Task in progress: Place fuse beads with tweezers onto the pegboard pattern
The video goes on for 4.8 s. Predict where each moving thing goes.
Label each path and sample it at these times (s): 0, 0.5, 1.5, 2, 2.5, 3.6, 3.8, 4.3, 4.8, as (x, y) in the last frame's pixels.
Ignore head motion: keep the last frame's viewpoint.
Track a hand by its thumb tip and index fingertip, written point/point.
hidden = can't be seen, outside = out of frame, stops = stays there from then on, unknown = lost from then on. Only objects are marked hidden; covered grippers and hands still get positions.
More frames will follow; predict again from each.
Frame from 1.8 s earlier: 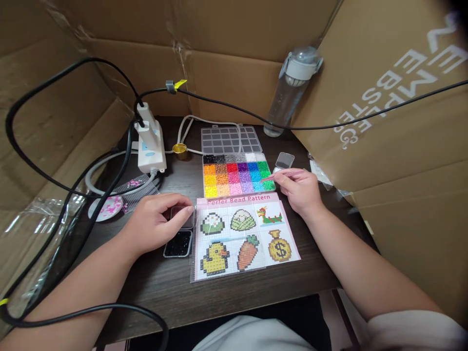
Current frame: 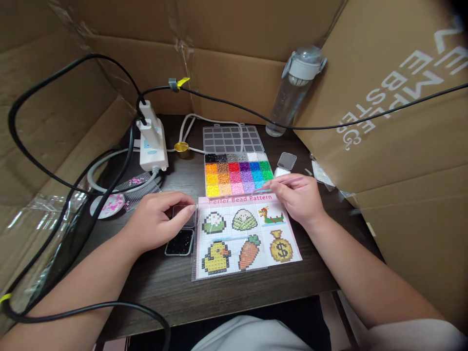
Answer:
pink tweezers: (260, 201) (250, 220) (249, 221) (269, 194) (280, 173) (278, 175) (278, 175) (278, 176) (275, 186)

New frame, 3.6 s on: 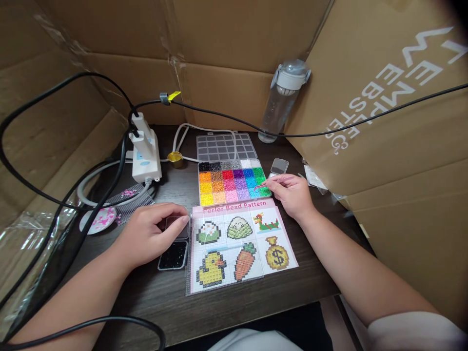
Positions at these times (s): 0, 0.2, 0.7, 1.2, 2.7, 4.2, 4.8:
pink tweezers: (271, 182) (271, 183) (271, 183) (269, 194) (244, 228) (242, 228) (272, 190)
right hand: (266, 181)/(262, 185) (265, 182)/(261, 185) (265, 183)/(263, 186) (264, 190)/(259, 194) (237, 240)/(234, 234) (235, 240)/(233, 236) (268, 191)/(266, 191)

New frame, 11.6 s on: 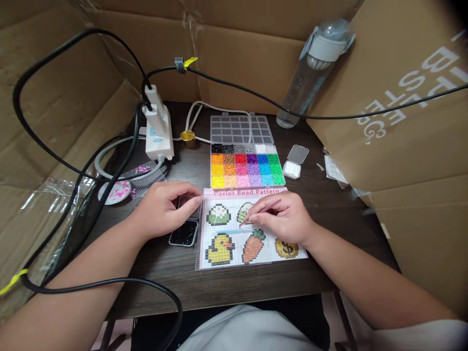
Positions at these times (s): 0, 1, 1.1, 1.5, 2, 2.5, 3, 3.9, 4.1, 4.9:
pink tweezers: (257, 212) (259, 211) (259, 211) (258, 213) (258, 213) (260, 210) (259, 212) (261, 212) (261, 212) (293, 168)
right hand: (248, 218)/(246, 222) (246, 217)/(246, 219) (246, 217)/(245, 219) (245, 219)/(245, 219) (245, 218)/(246, 220) (249, 217)/(248, 217) (247, 218)/(246, 219) (248, 219)/(248, 220) (249, 218)/(249, 219) (285, 166)/(283, 169)

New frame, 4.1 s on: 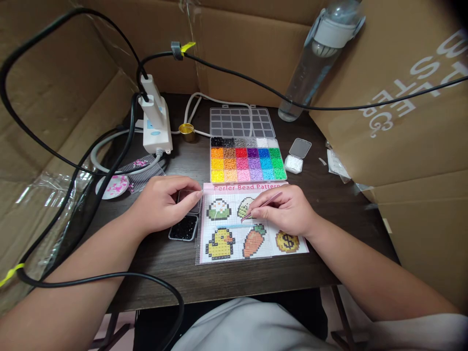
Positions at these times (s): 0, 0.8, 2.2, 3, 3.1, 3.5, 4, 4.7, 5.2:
pink tweezers: (262, 207) (294, 162) (289, 167) (290, 163) (291, 162) (289, 163) stops
right hand: (249, 213)/(249, 214) (287, 160)/(284, 163) (281, 166)/(280, 169) (280, 163)/(278, 166) stops

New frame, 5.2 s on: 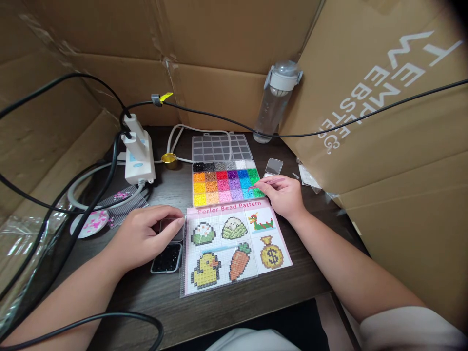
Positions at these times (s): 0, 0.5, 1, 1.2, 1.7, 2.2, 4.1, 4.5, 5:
pink tweezers: (264, 183) (265, 183) (260, 206) (258, 217) (249, 220) (248, 221) hidden (267, 182) (267, 183)
right hand: (258, 183)/(256, 186) (259, 183)/(258, 186) (251, 209)/(251, 211) (246, 225)/(246, 226) (239, 231)/(238, 229) (237, 232)/(236, 230) unknown

